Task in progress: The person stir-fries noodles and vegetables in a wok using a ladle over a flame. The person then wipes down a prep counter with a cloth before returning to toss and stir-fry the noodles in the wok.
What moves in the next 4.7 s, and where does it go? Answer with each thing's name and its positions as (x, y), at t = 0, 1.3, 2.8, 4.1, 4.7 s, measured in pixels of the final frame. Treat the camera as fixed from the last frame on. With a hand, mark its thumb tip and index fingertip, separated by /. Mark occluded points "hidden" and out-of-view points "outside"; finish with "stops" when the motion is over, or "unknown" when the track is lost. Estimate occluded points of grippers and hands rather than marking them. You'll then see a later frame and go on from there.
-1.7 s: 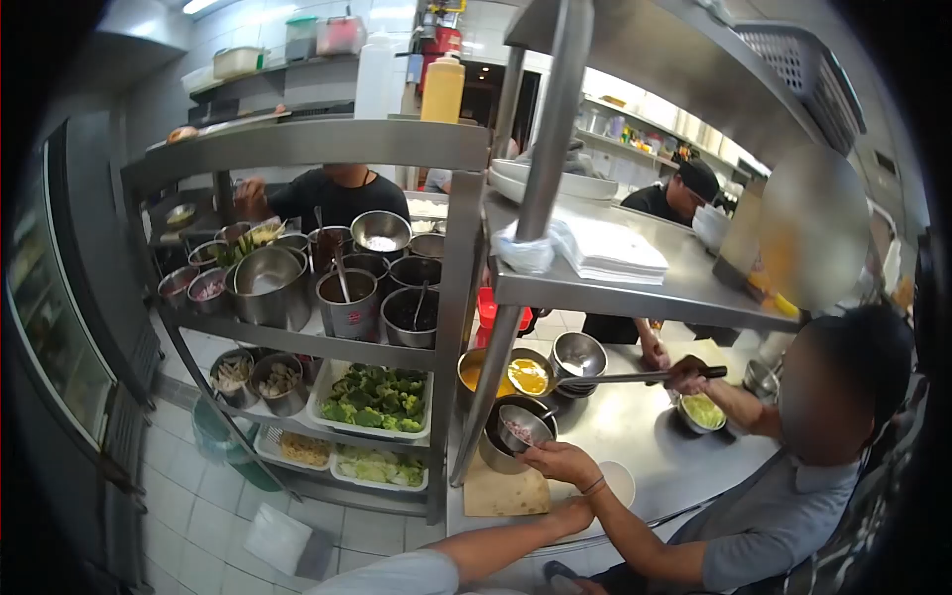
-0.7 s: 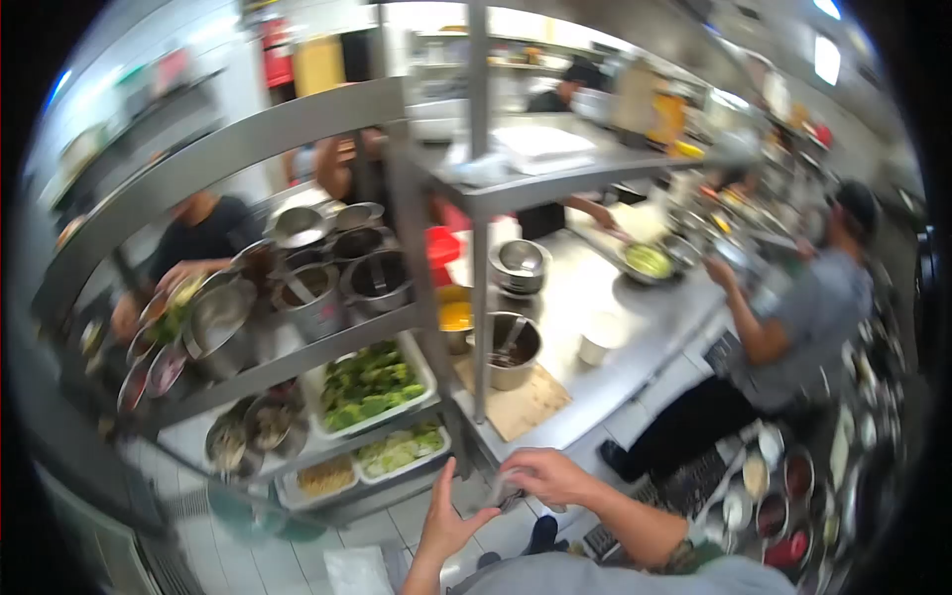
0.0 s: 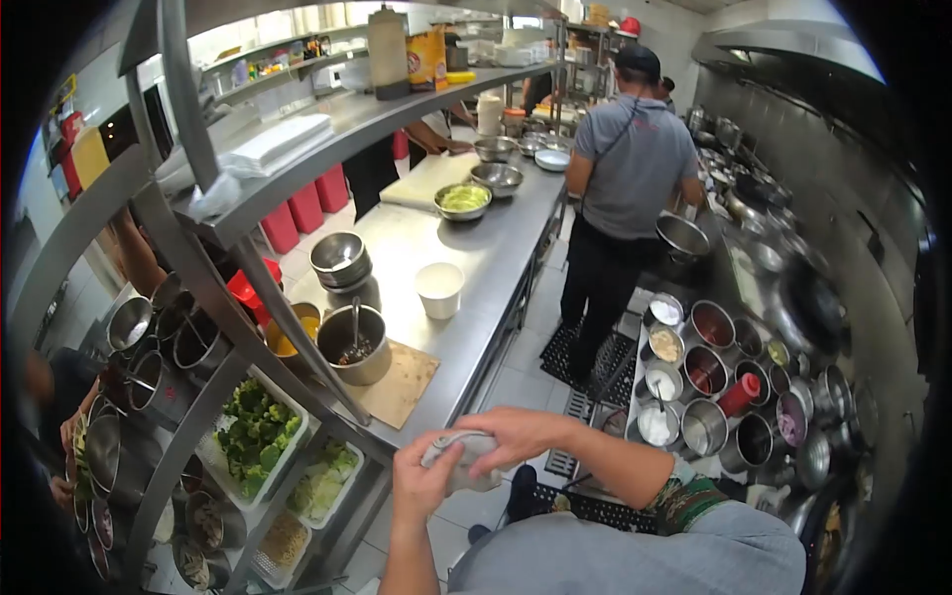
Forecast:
grey wiping cloth: (464, 457) (506, 251) (479, 294) (533, 292) (323, 150)
left hand: (462, 448)/(457, 432) (486, 204)/(486, 200) (469, 272)/(459, 278) (471, 301)/(453, 306) (404, 382)/(389, 377)
right hand: (470, 467)/(457, 437) (536, 195)/(529, 190) (498, 237)/(491, 234) (543, 254)/(524, 252) (363, 110)/(341, 109)

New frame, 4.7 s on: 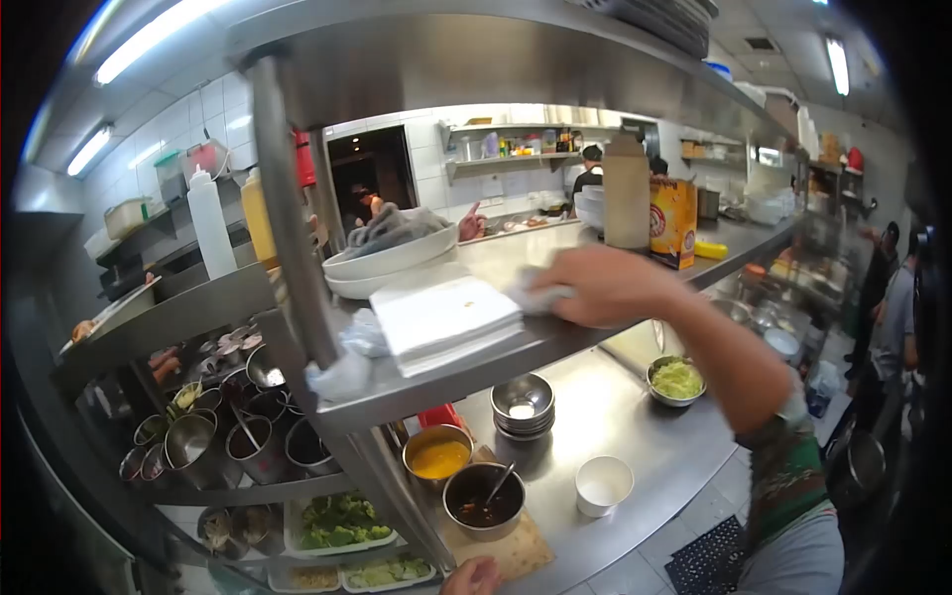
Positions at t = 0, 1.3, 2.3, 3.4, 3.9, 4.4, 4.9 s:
grey wiping cloth: (538, 292) (560, 259) hidden hidden hidden hidden hidden
white paper bowl: (604, 485) (596, 488) hidden (614, 582) hidden hidden hidden
left hand: (494, 575)/(487, 561) outside outside unknown
right hand: (573, 301)/(548, 285) (591, 520)/(599, 502) unknown

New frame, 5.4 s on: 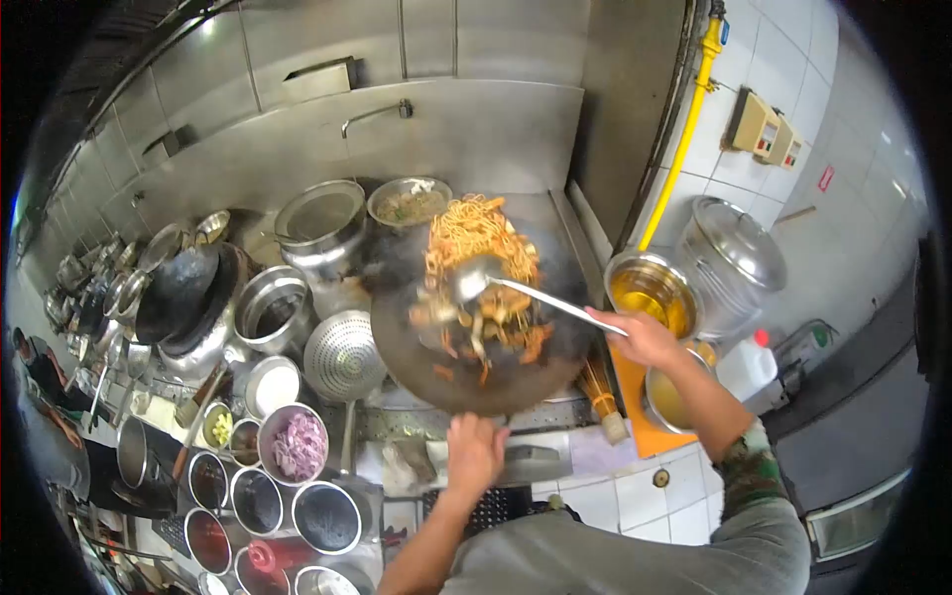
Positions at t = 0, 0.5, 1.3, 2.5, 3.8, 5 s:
black wok of noodles: (479, 309) (481, 310) (481, 294) (480, 285) (480, 285) (480, 294)
long steel ladle with wooden handle: (553, 302) (562, 307) (568, 324) (561, 289) (518, 312) (577, 307)
left hand: (504, 422)/(493, 416) (510, 407)/(497, 403) (514, 375)/(502, 371) (501, 381)/(488, 357) (486, 383)/(477, 365) (513, 398)/(503, 393)
right hand: (613, 337)/(589, 310) (615, 347)/(597, 320) (630, 351)/(609, 328) (574, 339)/(577, 309) (571, 347)/(548, 318) (645, 336)/(621, 314)

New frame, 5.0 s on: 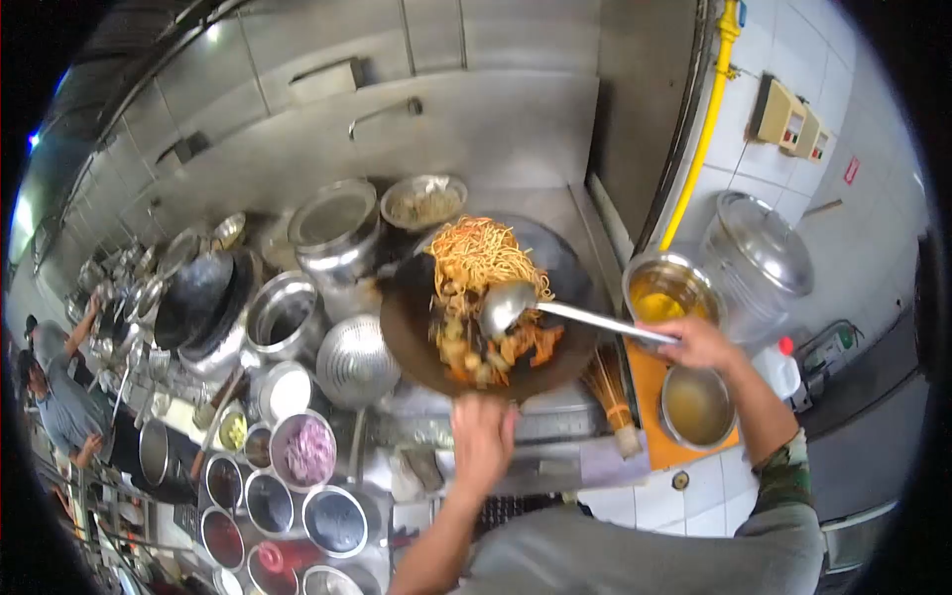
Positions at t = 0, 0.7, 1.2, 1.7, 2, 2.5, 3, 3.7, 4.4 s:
long steel ladle with wooden handle: (589, 318) (619, 304) (583, 299) (566, 295) (521, 311) (578, 322) (576, 324) (592, 313) (572, 307)
left hand: (518, 415)/(507, 410) (507, 387)/(498, 382) (476, 426)/(464, 402) (443, 466)/(432, 448) (486, 411)/(475, 388) (526, 397)/(520, 396) (519, 394)/(513, 390) (512, 425)/(507, 420) (497, 509)/(483, 491)
right hand: (661, 349)/(637, 326) (698, 334)/(672, 311) (604, 352)/(605, 319) (570, 331)/(575, 306) (562, 346)/(552, 321) (647, 350)/(623, 327) (645, 352)/(623, 330) (658, 352)/(640, 323) (536, 424)/(513, 395)

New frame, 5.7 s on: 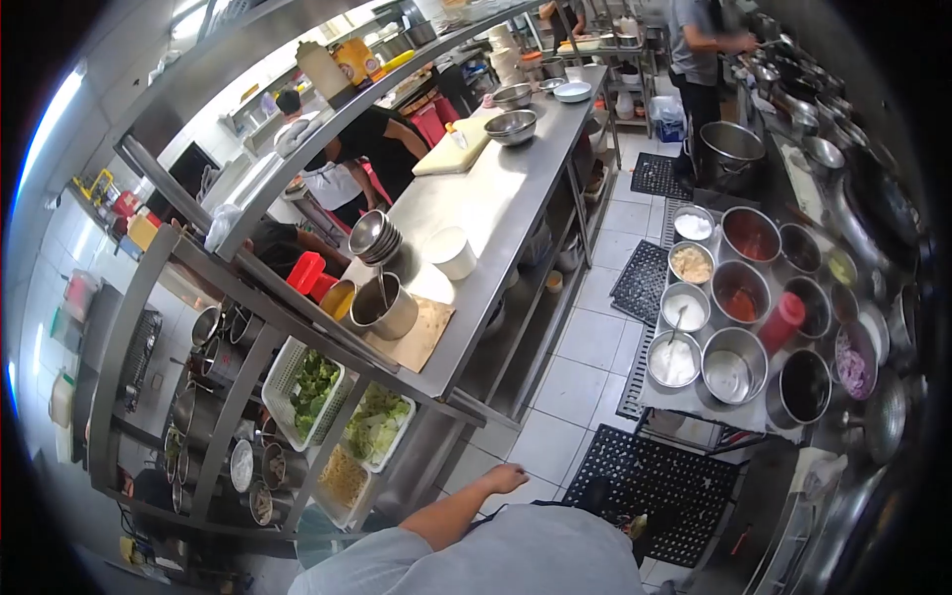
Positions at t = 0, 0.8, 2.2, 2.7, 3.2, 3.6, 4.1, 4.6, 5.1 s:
left hand: (528, 480)/(520, 478) (568, 532)/(556, 544) (540, 519)/(543, 517) unknown
right hand: (657, 575)/(652, 578) (717, 516)/(711, 532) (672, 523)/(672, 526) unknown

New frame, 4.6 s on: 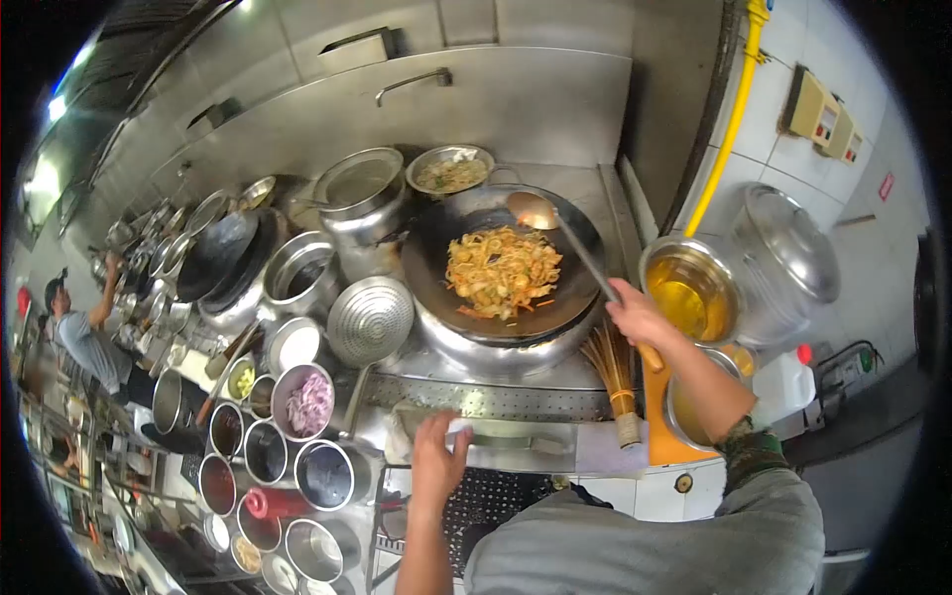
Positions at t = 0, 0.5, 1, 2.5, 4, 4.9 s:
black wok of noodles: (503, 265) (499, 272) (495, 270) (495, 257) (495, 257) (500, 291)
long steel ladle with wooden handle: (591, 268) (594, 313) (587, 307) (599, 288) (579, 268) (600, 291)
left hand: (468, 433)/(457, 417) (523, 360)/(509, 355) (507, 360)/(496, 355) (505, 364)/(496, 338) (514, 469)/(512, 462) (512, 410)/(501, 408)
right hand: (609, 309)/(611, 286) (683, 355)/(664, 324) (661, 344)/(641, 315) (632, 367)/(632, 332) (596, 326)/(604, 296) (671, 334)/(651, 304)

